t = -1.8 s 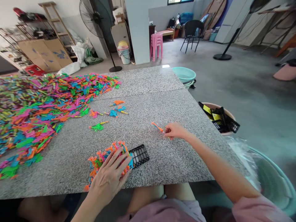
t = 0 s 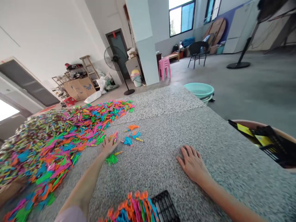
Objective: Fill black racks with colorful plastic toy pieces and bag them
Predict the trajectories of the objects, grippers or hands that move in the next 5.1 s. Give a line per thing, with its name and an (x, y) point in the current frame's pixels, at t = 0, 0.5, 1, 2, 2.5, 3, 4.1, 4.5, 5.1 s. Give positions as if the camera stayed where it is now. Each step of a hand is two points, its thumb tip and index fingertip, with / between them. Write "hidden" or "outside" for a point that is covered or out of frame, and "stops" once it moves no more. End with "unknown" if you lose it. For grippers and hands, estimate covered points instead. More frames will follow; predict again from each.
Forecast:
black plastic rack: (146, 213) (146, 213) (146, 213) (146, 213) (138, 221) outside outside stops
green toy piece: (111, 159) (111, 159) (131, 160) (159, 188) (159, 188) (159, 188) (160, 200) (149, 196) (149, 199)
blue toy piece: (128, 141) (137, 153) (160, 155) stops
blue and orange toy piece: (136, 135) (156, 139) (167, 156) (180, 179) (174, 201) hidden hidden hidden hidden
orange toy piece: (133, 128) (163, 131) (182, 144) stops
pink and orange toy piece: (115, 137) (151, 134) (172, 149) stops
green and orange toy piece: hidden (149, 132) (166, 146) stops
left hand: (120, 139)/(114, 135) (154, 142)/(152, 136) (138, 161)/(137, 155) outside outside/(160, 205) outside/(163, 209) outside outside outside
right hand: (179, 157)/(180, 149) (178, 157)/(180, 148) (178, 156)/(181, 148) (178, 208)/(180, 202) outside outside/(158, 214) (153, 196)/(153, 198) (150, 196)/(149, 199) (147, 197)/(145, 197)

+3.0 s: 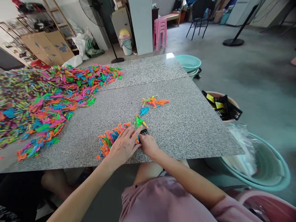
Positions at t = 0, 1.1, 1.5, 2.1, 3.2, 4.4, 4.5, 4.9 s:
green toy piece: (139, 121) (140, 128) (133, 125) (133, 127) hidden hidden hidden hidden
blue toy piece: (144, 111) (144, 111) (144, 111) (144, 111) (150, 132) hidden hidden hidden
left hand: (139, 143)/(141, 129) (138, 143)/(138, 139) (138, 143)/(140, 137) (137, 143)/(138, 140) (138, 144)/(138, 141) (138, 143)/(140, 137) stops
right hand: (140, 144)/(139, 140) (137, 133)/(137, 133) (134, 131)/(134, 133) (132, 132)/(131, 133) (149, 140)/(149, 141) (158, 118)/(152, 114) (164, 110)/(158, 106) (157, 108)/(161, 104)

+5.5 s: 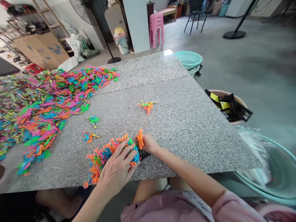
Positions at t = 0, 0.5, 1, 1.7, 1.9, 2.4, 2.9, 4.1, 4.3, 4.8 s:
orange toy piece: (140, 139) (132, 137) hidden hidden hidden hidden hidden hidden hidden hidden
pink and orange toy piece: (148, 108) (148, 108) (148, 108) (148, 108) (148, 108) (148, 108) (154, 110) (131, 138) (129, 138) hidden
green and orange toy piece: (145, 104) (145, 104) (142, 105) (146, 147) (144, 151) hidden hidden hidden hidden hidden
blue and pink toy piece: hidden hidden hidden hidden hidden hidden hidden (82, 152) (82, 152) (95, 143)
orange and blue toy piece: (88, 136) (88, 136) (88, 136) (88, 136) (88, 136) (88, 136) (88, 136) (88, 136) (88, 136) (98, 132)
left hand: (134, 161)/(137, 154) (135, 160)/(139, 152) (132, 161)/(138, 153) (136, 160)/(140, 154) (137, 161)/(141, 149) (137, 156)/(139, 145) (137, 158)/(139, 147) (137, 158)/(140, 147) (136, 163)/(139, 149) (105, 131)/(103, 129)
right hand: (138, 145)/(135, 143) (132, 143)/(132, 144) (152, 104)/(148, 103) (144, 156)/(144, 157) (145, 155)/(144, 155) (150, 124)/(145, 121) (156, 108)/(154, 110) (132, 144)/(130, 141) (129, 144)/(131, 145) (149, 132)/(146, 128)

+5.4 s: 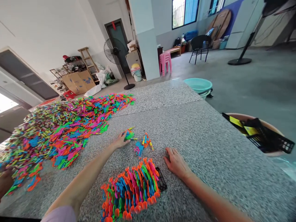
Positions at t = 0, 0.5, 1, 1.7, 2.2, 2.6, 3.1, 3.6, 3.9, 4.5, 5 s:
black plastic rack: (134, 189) (134, 189) (134, 189) (131, 191) (127, 199) (125, 198) (125, 198) (125, 198) (125, 198) (125, 198) (123, 199)
orange and blue toy piece: (128, 131) (147, 136) (165, 134) (164, 180) (152, 188) hidden hidden hidden hidden hidden hidden
blue and pink toy piece: (139, 148) (139, 148) (139, 148) (139, 148) (139, 148) (153, 153) (162, 158) (144, 171) (143, 169) hidden hidden
green and blue toy piece: (129, 136) (151, 148) (151, 148) (151, 148) (151, 148) (151, 148) (151, 148) (151, 148) (151, 148) (166, 160) (157, 186)
left hand: (131, 140)/(131, 134) (153, 178)/(157, 160) (163, 200)/(162, 182) (156, 197)/(158, 185) (153, 199)/(158, 184) (151, 200)/(156, 193) (149, 204)/(152, 188) (148, 202)/(152, 187) (150, 201)/(152, 185) stops
right hand: (166, 156)/(164, 151) (161, 138)/(157, 136) (170, 139)/(169, 139) (160, 192)/(161, 188) (158, 187)/(154, 180) (161, 168)/(158, 163) (163, 173)/(165, 170) (146, 173)/(142, 170) (147, 172)/(142, 168) (160, 174)/(159, 173) (157, 193)/(157, 191)

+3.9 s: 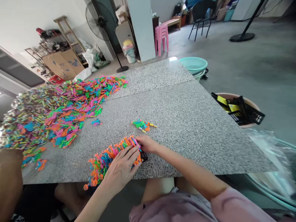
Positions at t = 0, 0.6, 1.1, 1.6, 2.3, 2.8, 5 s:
black plastic rack: (118, 160) (118, 160) (116, 161) (115, 160) (160, 147) stops
green and blue toy piece: (139, 125) (152, 131) (145, 151) (146, 147) hidden hidden hidden
orange and blue toy piece: (148, 126) (148, 126) (148, 126) (148, 126) (146, 125) (139, 144) hidden
left hand: (138, 161)/(140, 151) (139, 160)/(141, 151) (140, 161)/(141, 152) (139, 161)/(142, 150) (139, 159)/(140, 152) (133, 164)/(138, 155) outside
right hand: (138, 143)/(134, 141) (149, 144)/(148, 144) (146, 158)/(146, 157) (145, 158)/(146, 156) (152, 131)/(152, 125) (139, 148)/(137, 147) outside

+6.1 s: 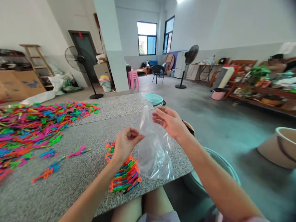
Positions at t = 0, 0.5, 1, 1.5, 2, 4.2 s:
black plastic rack: (123, 166) (123, 166) (123, 166) (123, 166) (123, 166) (132, 203)
clear plastic bag: (154, 147) (157, 161) (161, 159) (193, 165) (168, 156) (140, 172)
left hand: (145, 137)/(138, 136) (158, 133)/(155, 137) (145, 124)/(143, 127) (180, 143)/(176, 139) unknown
right hand: (149, 113)/(150, 114) (165, 137)/(170, 140) (193, 159)/(190, 157) (199, 158)/(206, 163) (176, 150)/(175, 150) (140, 173)/(143, 177)

